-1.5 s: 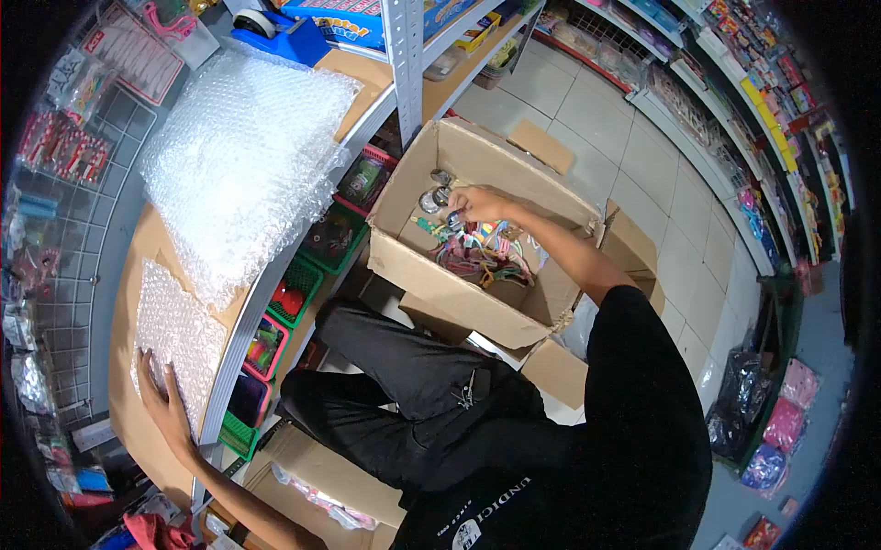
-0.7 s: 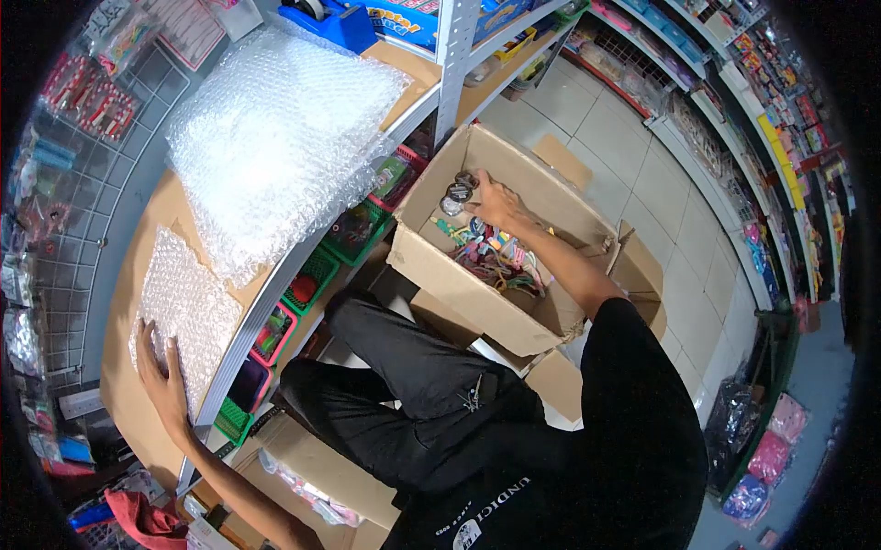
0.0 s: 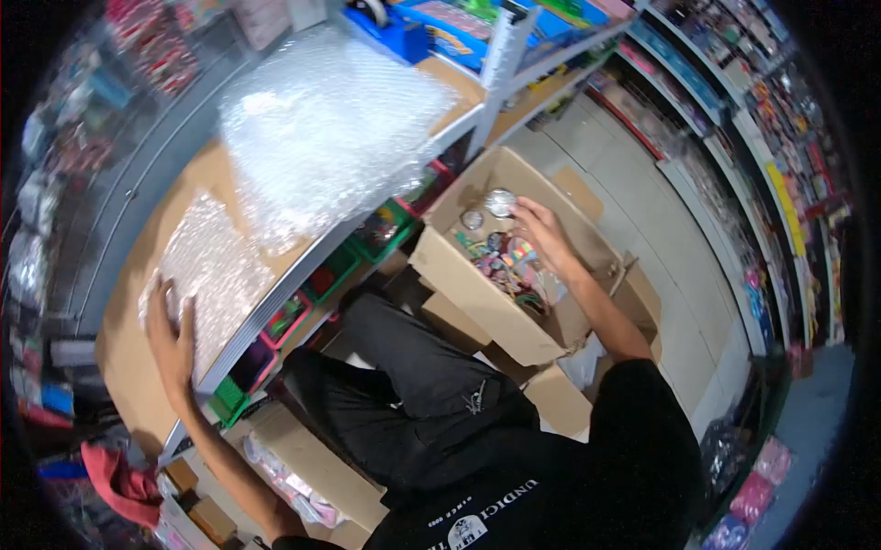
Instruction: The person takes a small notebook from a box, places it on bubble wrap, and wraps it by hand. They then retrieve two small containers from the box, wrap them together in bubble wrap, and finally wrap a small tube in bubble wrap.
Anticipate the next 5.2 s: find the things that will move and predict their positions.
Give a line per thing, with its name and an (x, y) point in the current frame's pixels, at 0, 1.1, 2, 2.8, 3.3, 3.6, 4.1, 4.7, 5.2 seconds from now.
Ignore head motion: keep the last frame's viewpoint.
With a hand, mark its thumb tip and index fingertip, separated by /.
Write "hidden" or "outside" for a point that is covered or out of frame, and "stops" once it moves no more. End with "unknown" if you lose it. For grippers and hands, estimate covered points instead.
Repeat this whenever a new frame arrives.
small round container with dark label: (500, 202) (171, 309) (183, 296) (168, 302) (170, 312) (171, 271) (175, 300) (171, 310) (168, 314)
small bubble wrap sheet: (207, 278) (207, 278) (207, 278) (207, 278) (207, 278) (207, 278) (207, 278) (207, 278) (229, 252)
left hand: (190, 301)/(172, 279) (189, 336)/(156, 302) (183, 330)/(158, 308) (189, 333)/(157, 309) (189, 329)/(150, 306) (186, 333)/(149, 308) (188, 333)/(147, 305) (184, 339)/(157, 311) (180, 335)/(164, 315)
right hand: (518, 206)/(515, 199) (192, 329)/(165, 281) (193, 311)/(176, 277) (184, 319)/(160, 291) (182, 332)/(165, 301) (158, 268)/(167, 257) (185, 322)/(173, 284) (186, 328)/(173, 290) (202, 222)/(223, 202)

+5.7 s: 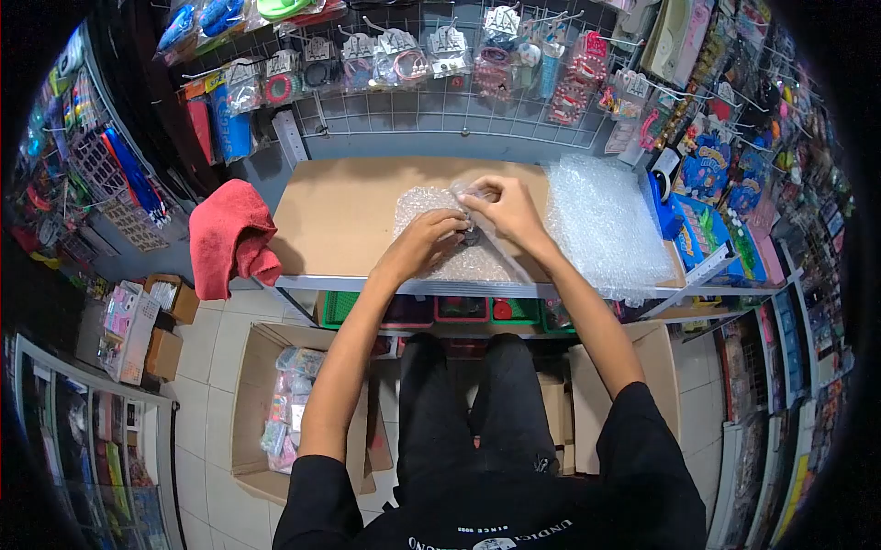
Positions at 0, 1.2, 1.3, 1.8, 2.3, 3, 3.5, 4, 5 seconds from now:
small bubble wrap sheet: (461, 236) (439, 238) (443, 238) (452, 250) (461, 250) (451, 242) (449, 231) (464, 220) (451, 223)
left hand: (456, 244)/(466, 226) (438, 240)/(453, 210) (446, 242)/(460, 214) (463, 245)/(480, 215) (457, 242)/(474, 210) (452, 274)/(448, 232) (429, 258)/(444, 241) (468, 200)/(462, 193) (459, 221)/(453, 219)
right hand: (462, 199)/(471, 194) (455, 244)/(458, 226) (459, 245)/(461, 224) (483, 248)/(486, 213) (482, 262)/(483, 205) (468, 242)/(469, 206) (470, 241)/(471, 224) (482, 220)/(481, 215) (471, 222)/(476, 220)

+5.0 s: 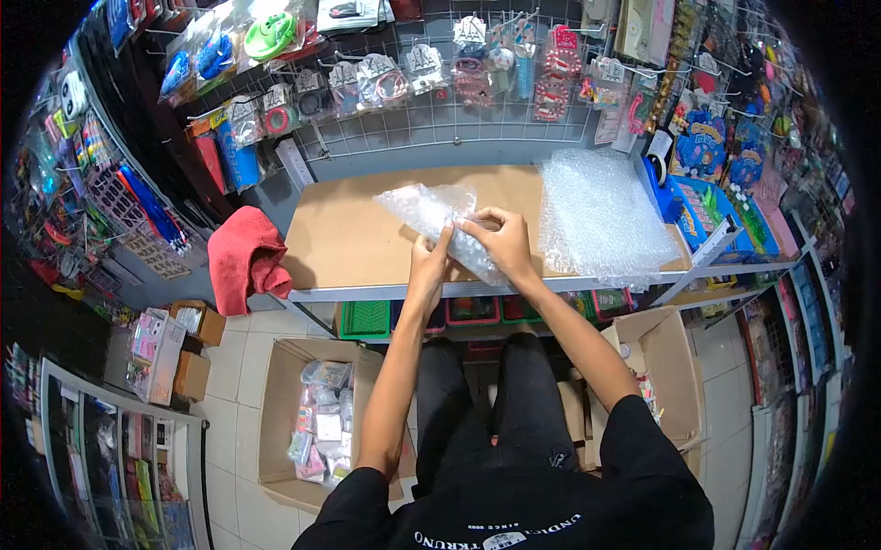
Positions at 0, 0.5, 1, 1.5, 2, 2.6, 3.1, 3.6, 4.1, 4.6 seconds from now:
small bubble wrap sheet: (446, 228) (463, 239) (476, 253) (480, 254) (482, 263) (487, 265) (513, 286) (493, 291) (495, 297) (491, 290)
left hand: (449, 225)/(447, 224) (464, 235)/(463, 226) (475, 253)/(471, 234) (474, 257)/(476, 240) (467, 268)/(485, 255) (487, 281)/(488, 254) (506, 308)/(515, 278) (484, 285)/(503, 281) (485, 270)/(509, 273) (490, 270)/(501, 265)
right hand: (462, 225)/(468, 223) (483, 232)/(483, 232) (497, 232)/(493, 227) (501, 245)/(495, 243) (503, 260)/(496, 259) (521, 272)/(518, 258) (524, 250)/(518, 239) (532, 218)/(533, 196) (515, 330)/(506, 329) (513, 328)/(503, 318)

